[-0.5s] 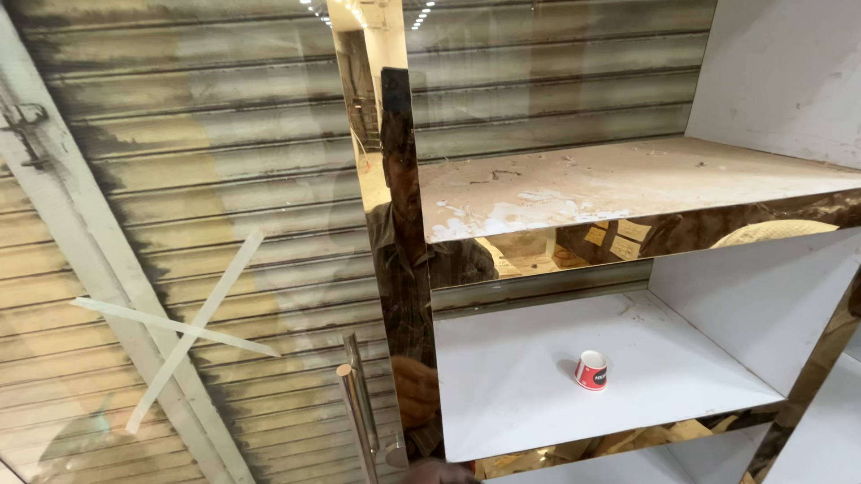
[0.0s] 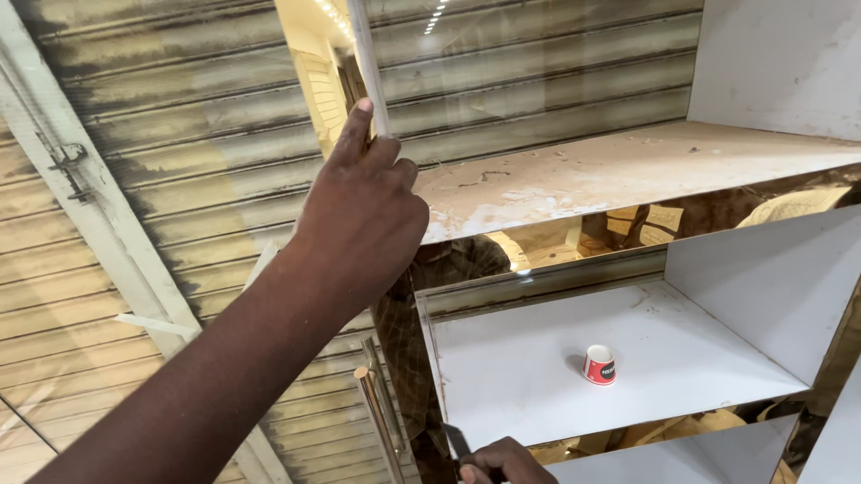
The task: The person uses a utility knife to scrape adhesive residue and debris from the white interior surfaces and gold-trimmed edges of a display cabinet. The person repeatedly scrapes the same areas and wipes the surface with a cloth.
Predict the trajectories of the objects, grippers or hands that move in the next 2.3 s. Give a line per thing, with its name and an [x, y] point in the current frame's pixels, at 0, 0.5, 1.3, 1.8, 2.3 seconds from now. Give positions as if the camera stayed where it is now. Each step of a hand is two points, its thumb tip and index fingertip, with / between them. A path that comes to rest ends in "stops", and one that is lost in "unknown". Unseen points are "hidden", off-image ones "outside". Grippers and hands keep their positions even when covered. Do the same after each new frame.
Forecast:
utility knife blade: [459, 444] [459, 427] [495, 407] [600, 245] [525, 196]
left hand: [403, 217]/[385, 223] [392, 235]/[386, 213] [394, 250]/[394, 239] [465, 263]/[481, 214] [459, 277]/[470, 223]
right hand: [462, 467]/outside [469, 448]/[475, 452] [508, 426]/[510, 430] [575, 302]/[576, 273] [507, 276]/[521, 215]

